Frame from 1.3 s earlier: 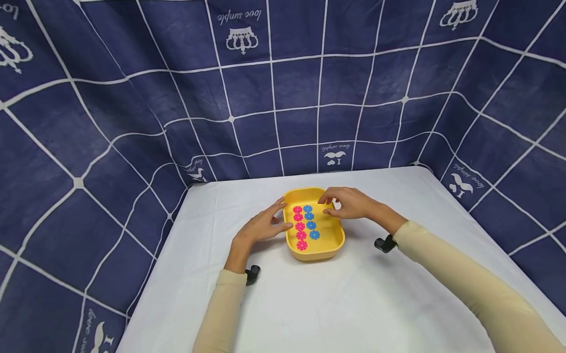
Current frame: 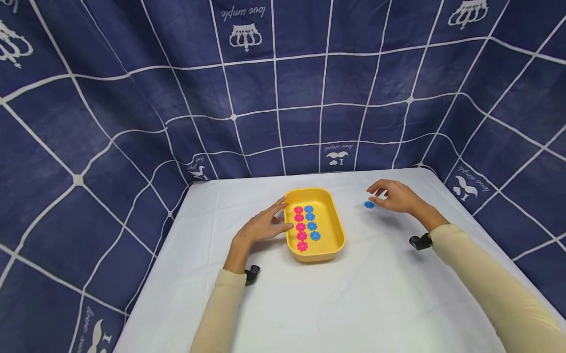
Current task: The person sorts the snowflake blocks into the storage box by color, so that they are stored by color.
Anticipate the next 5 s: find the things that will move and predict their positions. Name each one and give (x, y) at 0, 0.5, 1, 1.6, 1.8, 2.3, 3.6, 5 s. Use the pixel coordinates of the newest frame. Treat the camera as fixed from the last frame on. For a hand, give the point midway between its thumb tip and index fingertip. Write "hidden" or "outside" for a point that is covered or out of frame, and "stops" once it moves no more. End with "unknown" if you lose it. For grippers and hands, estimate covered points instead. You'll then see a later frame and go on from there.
blue snowflake block: (369, 204) (369, 204) (368, 204) (369, 205) (368, 205) (369, 205) (367, 193) (316, 221)
right hand: (369, 197) (370, 200) (370, 204) (370, 207) (370, 208) (370, 209) (367, 194) (315, 225)

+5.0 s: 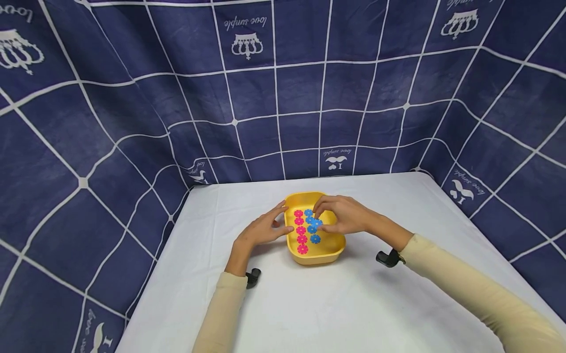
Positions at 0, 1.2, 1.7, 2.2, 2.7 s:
blue snowflake block: (317, 224) (313, 239) (315, 244) stops
right hand: (316, 228) (311, 244) (313, 249) stops

